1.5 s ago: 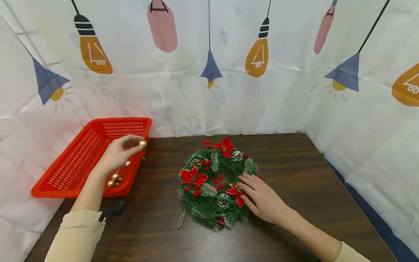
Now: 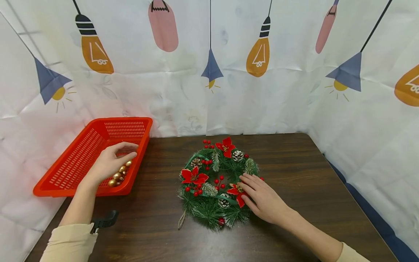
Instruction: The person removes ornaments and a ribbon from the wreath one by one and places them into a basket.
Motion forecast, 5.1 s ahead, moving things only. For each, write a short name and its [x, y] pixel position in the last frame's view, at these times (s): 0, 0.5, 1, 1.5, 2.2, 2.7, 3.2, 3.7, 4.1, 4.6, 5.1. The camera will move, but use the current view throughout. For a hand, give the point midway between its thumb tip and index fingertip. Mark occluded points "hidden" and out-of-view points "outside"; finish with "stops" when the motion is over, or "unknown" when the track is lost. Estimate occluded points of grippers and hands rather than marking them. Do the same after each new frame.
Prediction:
green ribbon: [187, 163] [187, 163] [187, 163] [187, 163] [184, 172] [182, 172] [180, 174] [177, 167] [170, 163] [164, 156] [161, 149]
left hand: [128, 152] [144, 158] [157, 167] [168, 175] [176, 177] [175, 177] [170, 173] [166, 167] [159, 161] [153, 150] [149, 143]

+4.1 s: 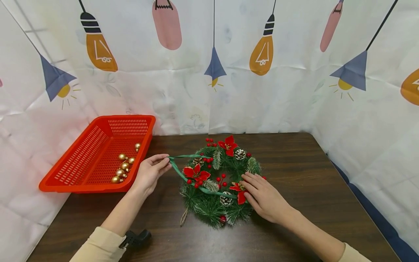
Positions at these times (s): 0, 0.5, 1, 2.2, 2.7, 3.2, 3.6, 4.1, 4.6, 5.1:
green ribbon: [173, 161] [167, 153] [163, 146] [159, 134] [156, 131] [155, 128] [153, 128] [151, 127] [152, 137] [143, 144]
left hand: [162, 158] [155, 147] [152, 141] [147, 128] [144, 124] [142, 120] [141, 120] [140, 120] [143, 131] [138, 142]

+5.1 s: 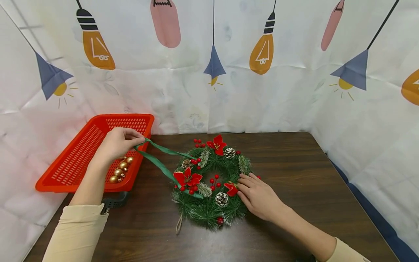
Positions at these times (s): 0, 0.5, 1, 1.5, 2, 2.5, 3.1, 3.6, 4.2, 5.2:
green ribbon: [141, 144] [144, 141] [146, 135] [142, 132] [141, 130] [144, 129] [141, 131] [119, 129] [90, 110] [65, 89]
left hand: [136, 141] [136, 137] [139, 129] [133, 123] [131, 122] [133, 119] [129, 123] [102, 120] [65, 94] [27, 60]

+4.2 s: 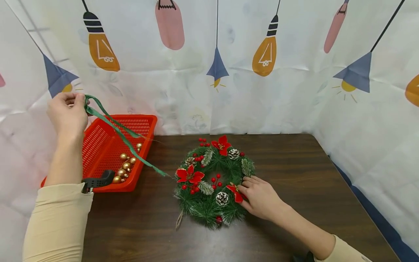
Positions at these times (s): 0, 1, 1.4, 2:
green ribbon: [95, 111] [72, 89] [87, 106] [114, 165]
left hand: [72, 94] [36, 61] [58, 81] [92, 109]

